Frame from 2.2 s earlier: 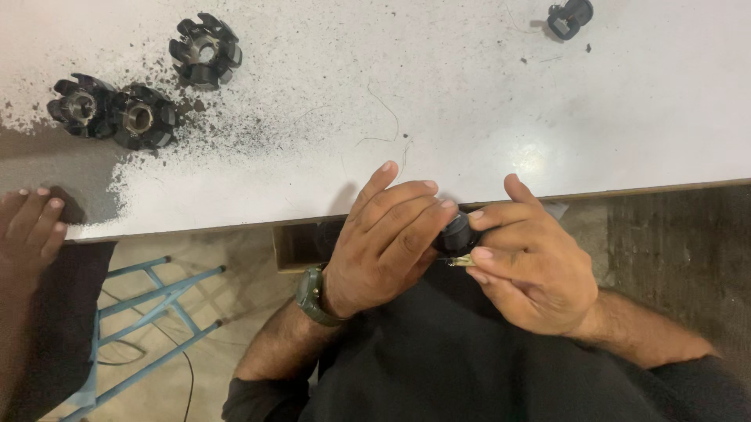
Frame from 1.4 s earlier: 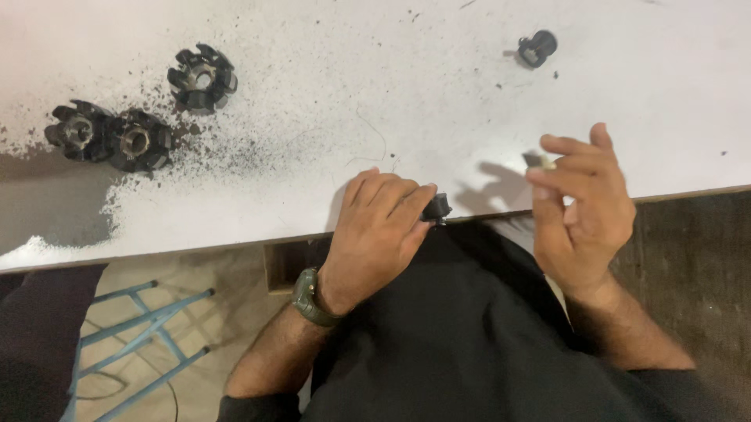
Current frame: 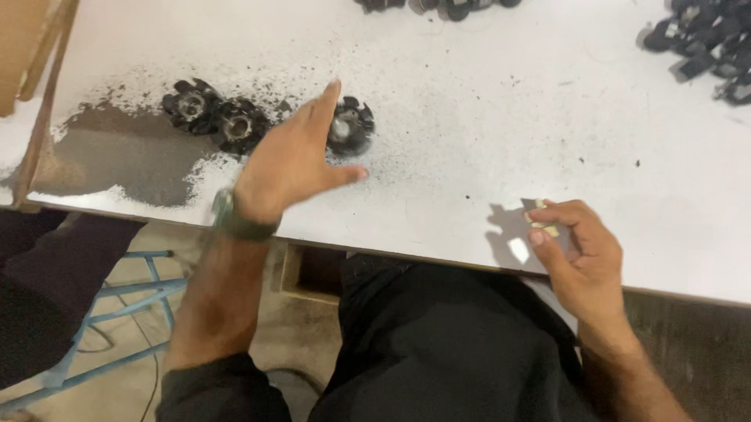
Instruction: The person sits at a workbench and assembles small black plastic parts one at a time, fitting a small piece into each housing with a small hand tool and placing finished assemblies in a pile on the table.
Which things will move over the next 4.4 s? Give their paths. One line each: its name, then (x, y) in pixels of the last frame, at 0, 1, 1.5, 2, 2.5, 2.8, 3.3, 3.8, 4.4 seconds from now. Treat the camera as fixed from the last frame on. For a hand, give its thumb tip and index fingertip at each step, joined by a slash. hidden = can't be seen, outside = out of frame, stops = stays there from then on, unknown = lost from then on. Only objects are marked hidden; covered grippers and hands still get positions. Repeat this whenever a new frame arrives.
small blade tool with taped handle: (541, 218) (509, 264) (507, 267) (508, 261) (501, 258) (515, 259) (514, 248) (512, 248) (500, 255)
black spoked stator with metal hub: (346, 127) (483, 243) (480, 245) (479, 244) (478, 244) (478, 244) (472, 247) stops
left hand: (360, 177)/(332, 81) (481, 253)/(482, 232) (477, 251)/(479, 237) (481, 251)/(477, 243) (475, 247)/(471, 243) (472, 239)/(467, 226) (461, 240)/(463, 225) (465, 246)/(471, 233) (470, 236)/(472, 222)
right hand: (530, 231)/(532, 217) (505, 269)/(517, 256) (499, 265)/(504, 251) (500, 259)/(503, 248) (499, 260)/(499, 252) (508, 256)/(513, 245) (503, 246)/(511, 237) (502, 245)/(509, 235) (489, 255)/(495, 243)

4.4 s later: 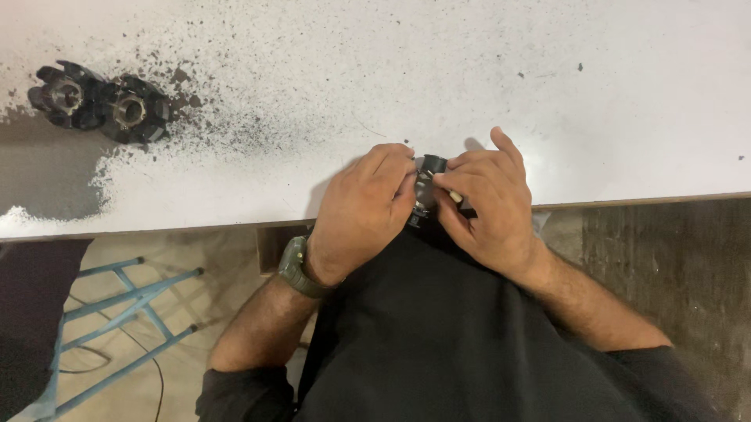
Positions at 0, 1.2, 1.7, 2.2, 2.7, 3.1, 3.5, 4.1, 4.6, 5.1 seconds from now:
small blade tool with taped handle: (448, 191) (558, 110) (554, 120) (499, 158) (451, 162) (447, 173) (444, 178) (442, 181) (438, 179) (445, 177)
black spoked stator with metal hub: (422, 190) (604, 29) stops
black spoked stator with metal hub: (133, 110) (133, 110) (293, 121) (408, 166) (406, 168) (410, 169) (409, 175) (409, 174) stops
black spoked stator with metal hub: (67, 95) (66, 84) (176, 87) stops
left hand: (412, 178)/(411, 162) (100, 36)/outside (313, 155)/(202, 88) (445, 194)/(398, 125) (383, 150)/(367, 141) (416, 175)/(408, 156) (408, 182)/(406, 165) (405, 177)/(402, 168) (414, 185)/(411, 170) (414, 176)/(410, 170)
right hand: (438, 193)/(439, 179) (563, 124)/(567, 115) (548, 123)/(561, 116) (502, 168)/(512, 150) (445, 163)/(446, 150) (443, 178)/(449, 163) (438, 183)/(437, 167) (434, 184)/(439, 172) (432, 181)/(432, 169) (438, 180)/(443, 168)

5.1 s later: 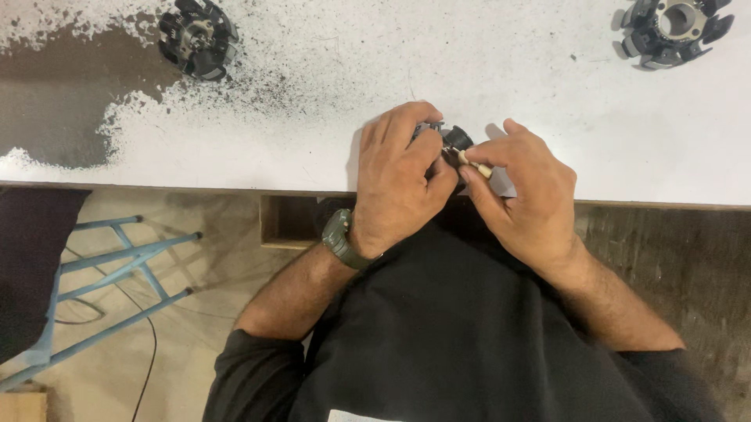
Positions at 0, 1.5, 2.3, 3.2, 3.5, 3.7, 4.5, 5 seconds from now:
small blade tool with taped handle: (474, 164) (474, 151) (465, 172) (601, 98) (579, 115) (550, 133) (482, 168) (480, 172)
black spoked stator with metal hub: (439, 152) (443, 166) (440, 169) (612, 79) stops
black spoked stator with metal hub: (197, 39) (197, 39) (197, 39) (193, 35) (300, 104) (393, 134) (452, 161) (449, 161)
left hand: (439, 159)/(437, 153) (437, 159)/(440, 146) (415, 163)/(419, 148) (232, 37)/outside (334, 159)/(245, 34) (417, 172)/(385, 60) (448, 170)/(443, 149) (448, 168)/(444, 151)
right hand: (465, 166)/(474, 154) (460, 151)/(468, 142) (451, 171)/(461, 163) (600, 109)/(612, 109) (585, 118)/(599, 120) (549, 136)/(567, 130) (473, 174)/(481, 160) (474, 177)/(478, 162)

